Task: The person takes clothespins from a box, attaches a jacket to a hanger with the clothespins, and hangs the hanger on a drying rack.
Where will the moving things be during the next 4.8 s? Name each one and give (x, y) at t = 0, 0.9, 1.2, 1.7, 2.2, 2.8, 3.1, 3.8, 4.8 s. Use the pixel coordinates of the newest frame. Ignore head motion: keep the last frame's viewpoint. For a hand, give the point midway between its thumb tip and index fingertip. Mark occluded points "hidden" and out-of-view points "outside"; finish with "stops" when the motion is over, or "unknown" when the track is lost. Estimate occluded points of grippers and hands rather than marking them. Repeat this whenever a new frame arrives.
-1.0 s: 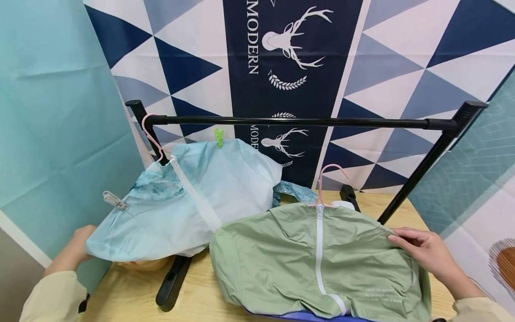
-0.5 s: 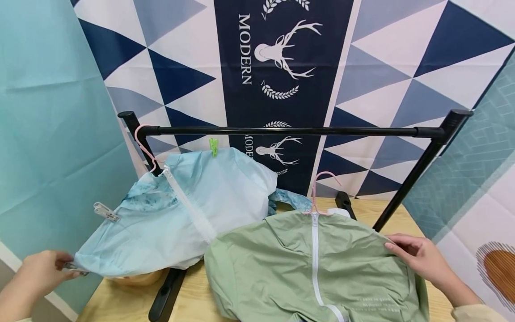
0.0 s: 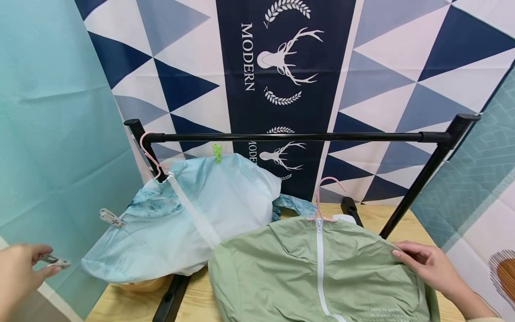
gray clothespin: (111, 253) (175, 212) (217, 209) (267, 213) (303, 217) (335, 217) (349, 221) (373, 229) (377, 237)

